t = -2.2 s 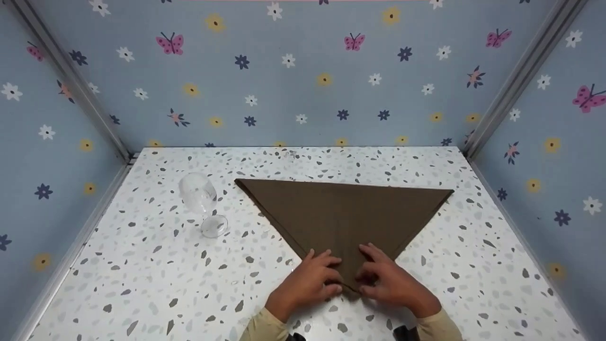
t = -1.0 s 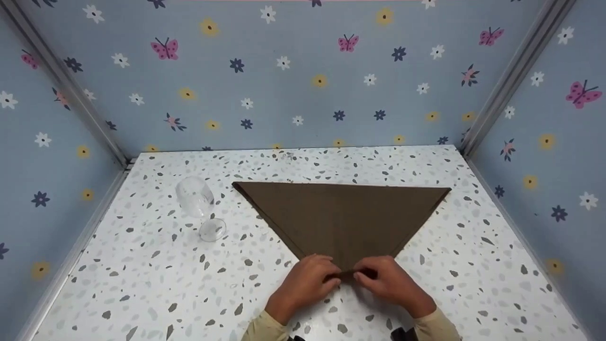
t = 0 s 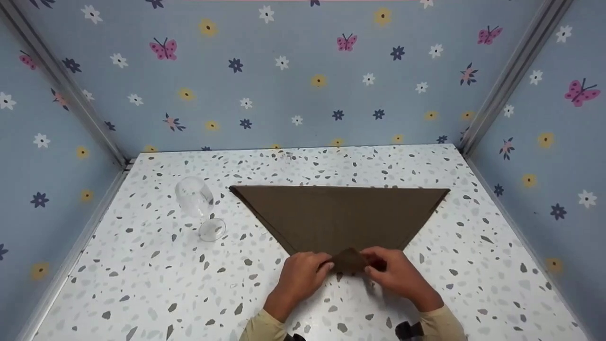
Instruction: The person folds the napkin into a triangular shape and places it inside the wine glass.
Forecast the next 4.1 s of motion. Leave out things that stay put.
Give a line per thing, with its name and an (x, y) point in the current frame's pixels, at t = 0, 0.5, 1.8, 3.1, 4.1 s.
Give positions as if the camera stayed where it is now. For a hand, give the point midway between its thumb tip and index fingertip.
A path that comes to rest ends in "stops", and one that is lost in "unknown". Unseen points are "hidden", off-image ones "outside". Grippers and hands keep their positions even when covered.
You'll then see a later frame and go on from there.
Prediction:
right hand: (354, 257) (360, 258) (357, 260) (356, 270) (363, 263)

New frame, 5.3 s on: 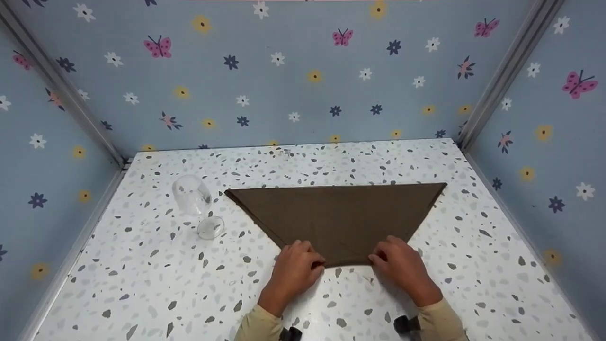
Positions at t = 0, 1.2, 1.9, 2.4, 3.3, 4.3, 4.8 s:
right hand: (365, 254) (367, 255) (367, 256) (369, 253) (372, 249) stops

